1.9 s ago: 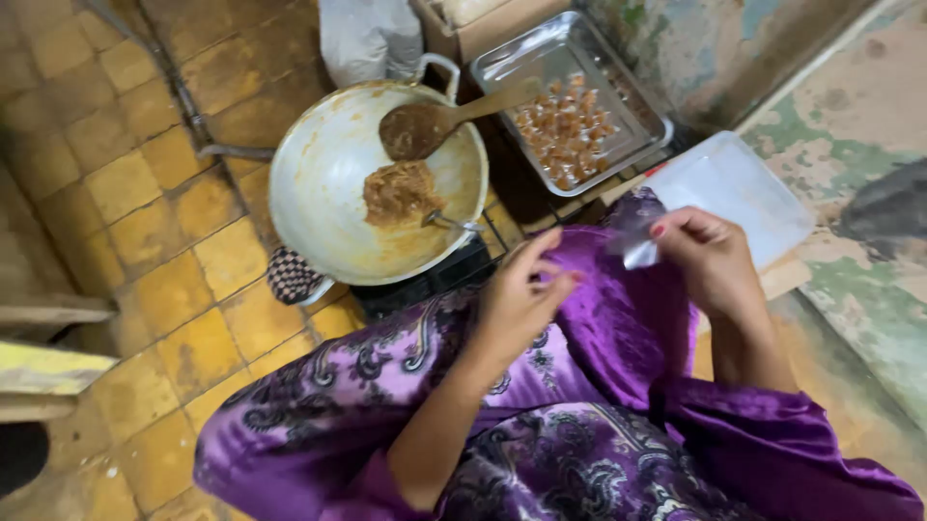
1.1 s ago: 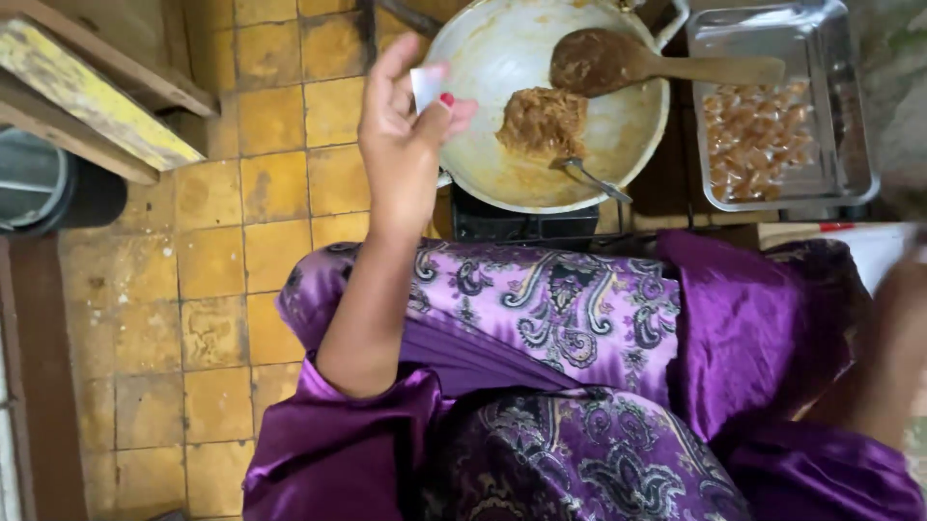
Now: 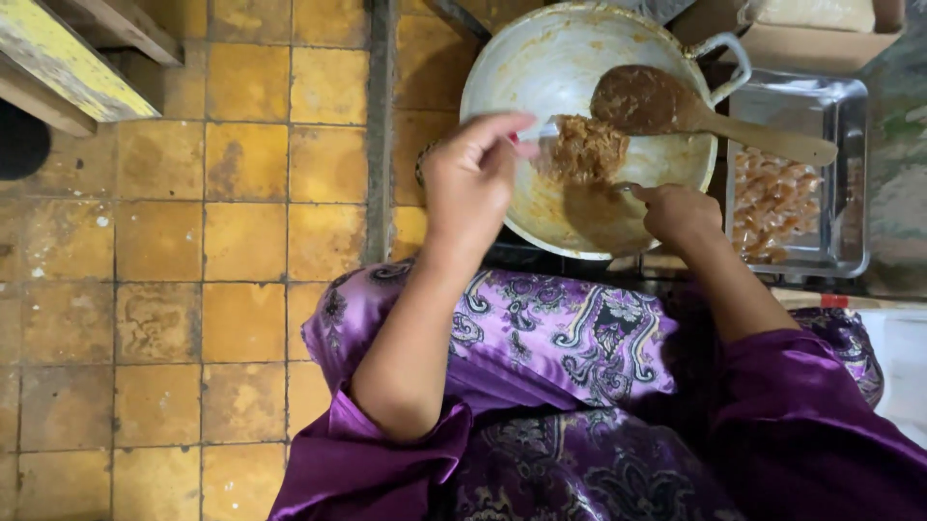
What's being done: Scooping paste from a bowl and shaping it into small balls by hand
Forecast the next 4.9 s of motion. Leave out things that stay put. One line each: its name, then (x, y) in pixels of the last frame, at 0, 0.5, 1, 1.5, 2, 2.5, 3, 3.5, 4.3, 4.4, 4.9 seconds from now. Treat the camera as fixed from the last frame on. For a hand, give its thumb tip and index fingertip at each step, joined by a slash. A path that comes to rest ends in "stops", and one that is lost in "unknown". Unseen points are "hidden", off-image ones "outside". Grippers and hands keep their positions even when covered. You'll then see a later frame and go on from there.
metal spoon: (630, 188) (633, 195) (631, 197) (626, 196) (626, 186) (629, 194) (610, 206) (618, 195) (612, 200) (600, 204) (613, 197)
left hand: (511, 149)/(539, 128) (582, 257)/(566, 268) (574, 258)/(553, 264) (569, 260)/(552, 267) (566, 258)/(550, 265) stops
right hand: (662, 208)/(630, 186) (657, 208)/(632, 193) (657, 212)/(639, 198) (654, 214)/(636, 201) (656, 201)/(633, 192) (662, 201)/(642, 199) (627, 222)/(611, 208) (640, 212)/(633, 204) (644, 209)/(618, 198) (628, 214)/(602, 205) (656, 210)/(621, 196)

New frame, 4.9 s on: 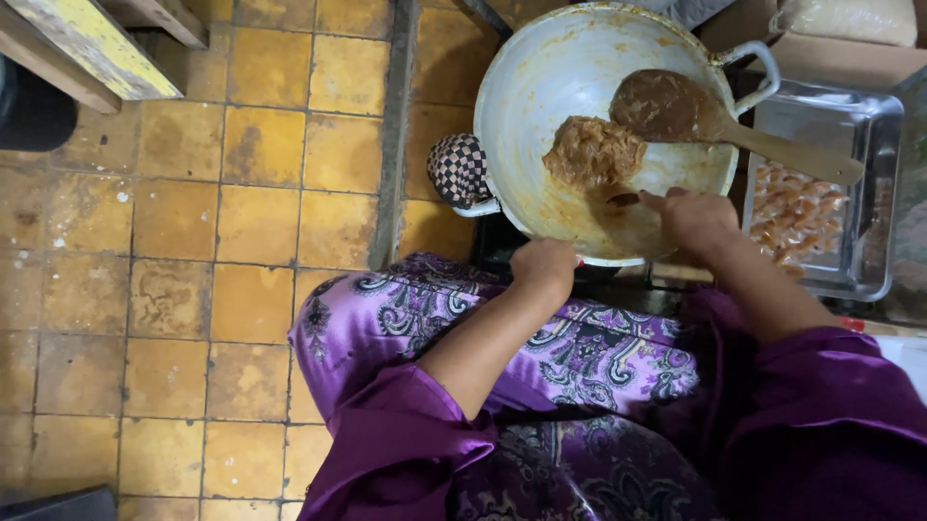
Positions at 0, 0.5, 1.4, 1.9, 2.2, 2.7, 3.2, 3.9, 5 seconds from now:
metal spoon: (629, 200) (626, 205) (617, 205) (598, 206) (603, 199) (607, 225) (618, 245) (721, 191) (682, 225)
small clear plastic wrapper: hidden hidden hidden hidden hidden hidden hidden (608, 204) (623, 218)
small lump of brown paste: hidden hidden hidden hidden hidden hidden hidden (689, 173) (656, 207)
left hand: (571, 255)/(560, 267) (567, 256)/(558, 268) (569, 255)/(561, 266) (566, 257)/(561, 268) (561, 257)/(560, 269) (561, 259)/(560, 269) (568, 260)/(561, 267) (594, 206)/(615, 172) (635, 229)/(633, 160)
right hand: (673, 216)/(637, 199) (665, 225)/(636, 204) (632, 225)/(629, 220) (630, 230)/(616, 215) (637, 220)/(642, 217) (645, 248)/(621, 229) (655, 276)/(634, 255) (732, 261)/(752, 216) (684, 264)/(698, 240)

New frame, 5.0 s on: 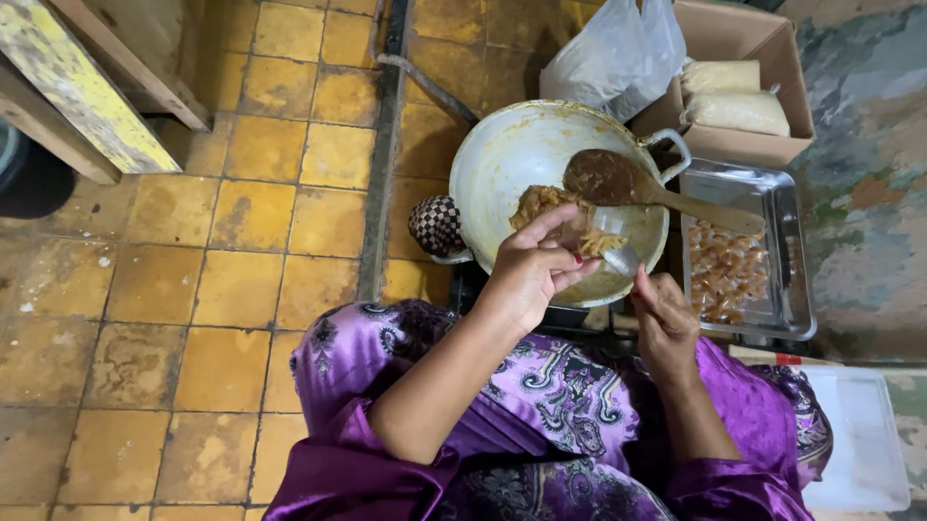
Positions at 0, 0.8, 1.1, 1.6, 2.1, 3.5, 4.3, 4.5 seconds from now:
metal spoon: (623, 260) (639, 254) (632, 259) (630, 258) (653, 254) hidden (598, 272) (598, 272)
small clear plastic wrapper: (571, 249) (563, 240) (571, 249) (588, 265) (574, 244) (588, 285) (600, 302) (600, 305)
small lump of brown paste: (598, 243) (580, 236) (583, 248) (588, 245) (582, 237) (585, 282) (603, 297) (601, 305)
left hand: (580, 256)/(575, 205) (565, 257)/(561, 204) (568, 237)/(580, 229) (568, 240)/(572, 234) (554, 229)/(558, 224) (565, 257)/(568, 255) (585, 288)/(590, 259) (584, 292)/(597, 263)
right hand: (629, 295)/(636, 271) (707, 267)/(653, 259) (688, 273)/(655, 267) (638, 346)/(650, 270) (697, 281)/(671, 274) (622, 261)/(605, 255) (632, 312)/(618, 285) (633, 317)/(618, 292)

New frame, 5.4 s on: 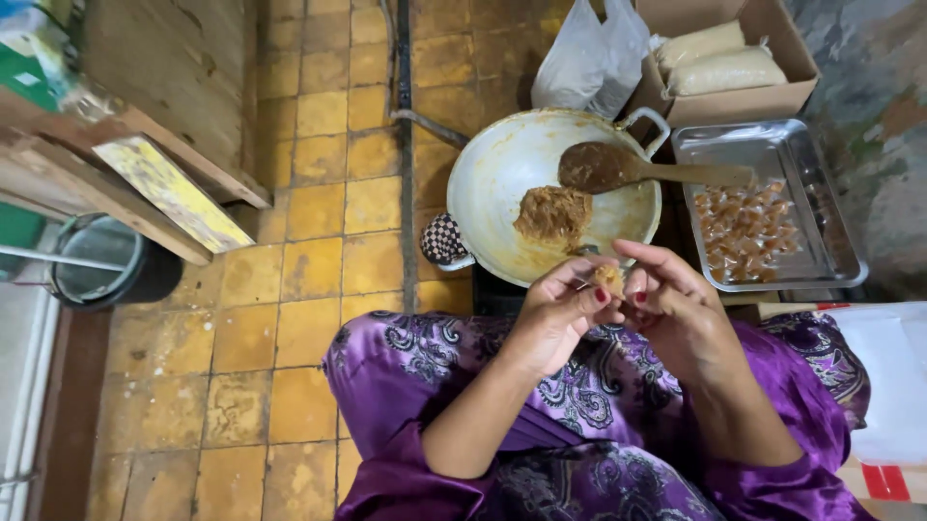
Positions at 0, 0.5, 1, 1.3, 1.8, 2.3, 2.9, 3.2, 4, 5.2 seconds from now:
small clear plastic wrapper: (610, 279) (645, 268) (653, 277) (661, 287) (689, 336) (694, 337) (681, 321) (669, 306) (657, 261) (655, 268)
small lump of brown paste: (610, 278) (645, 263) (653, 273) (660, 286) (689, 336) (694, 337) (681, 321) (669, 306) (657, 261) (655, 267)
left hand: (607, 286)/(612, 260) (641, 272)/(646, 249) (661, 282)/(659, 252) (661, 293)/(662, 261) (687, 342)/(689, 300) (686, 342)/(686, 308) (688, 338)/(681, 298) (649, 305)/(663, 275) (640, 245)/(647, 236) (638, 267)/(643, 248)
right hand: (641, 303)/(622, 244) (662, 295)/(670, 283) (679, 298)/(687, 289) (684, 306)/(693, 295) (735, 339)/(714, 257) (744, 341)/(655, 256) (715, 322)/(666, 241) (683, 306)/(689, 294) (676, 236)/(667, 250) (666, 280)/(669, 254)

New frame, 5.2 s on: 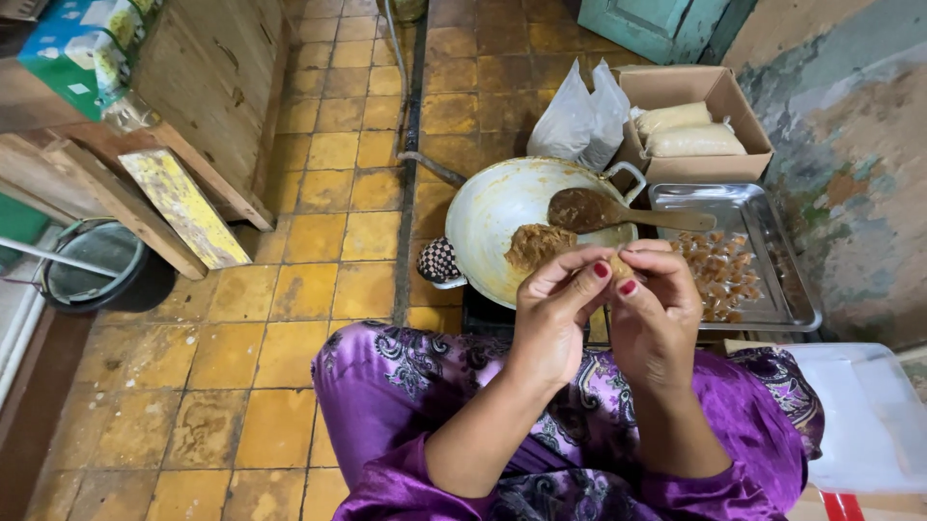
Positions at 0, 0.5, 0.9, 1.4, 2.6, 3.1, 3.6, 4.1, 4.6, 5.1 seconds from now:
small clear plastic wrapper: (618, 269) (640, 293) (642, 292) (635, 298) (647, 303) (637, 293) (627, 301) (641, 312) (638, 313) (618, 281)
small lump of brown paste: (618, 268) (640, 296) (639, 298) (637, 300) hidden hidden (627, 301) (641, 316) hidden hidden
left hand: (604, 267)/(609, 252) (630, 295)/(633, 278) (639, 304)/(641, 288) (616, 289)/(622, 268) (641, 329)/(643, 320) (630, 308)/(632, 294) (614, 302)/(621, 289) (635, 325)/(634, 304) (635, 329)/(634, 313) (613, 289)/(615, 276)
right hand: (627, 279)/(630, 259) (654, 304)/(651, 284) (657, 308)/(654, 296) (657, 295)/(646, 280) (662, 331)/(660, 319) (653, 311)/(646, 300) (645, 309)/(647, 306) (648, 324)/(646, 314) (649, 330)/(645, 322) (626, 290)/(624, 284)

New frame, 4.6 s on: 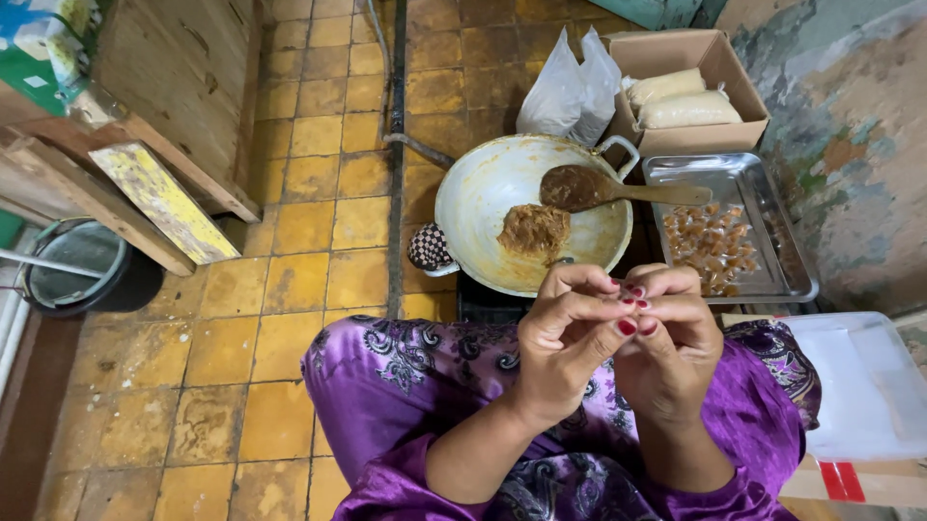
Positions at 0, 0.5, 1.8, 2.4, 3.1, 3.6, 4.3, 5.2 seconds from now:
metal spoon: (562, 262) (562, 262) (562, 262) (562, 262) (562, 262) (562, 262) (552, 248) (531, 248)
small clear plastic wrapper: (632, 304) (610, 269) hidden hidden hidden hidden hidden hidden
small clear plastic wrapper: hidden hidden hidden (802, 381) (831, 341) (581, 278) hidden hidden
left hand: (629, 323)/(627, 306) (605, 278)/(607, 264) (536, 284)/(541, 281) (511, 265)/(523, 284) (650, 330)/(654, 312) (551, 274)/(553, 261) (546, 338)/(556, 332) (519, 310)/(526, 327)
right hand: (644, 321)/(639, 312) (619, 278)/(617, 272) (837, 244)/(853, 231) (826, 397)/(819, 385) (864, 347)/(855, 348) (619, 285)/(620, 266) (573, 257)/(565, 251) (535, 250)/(536, 249)

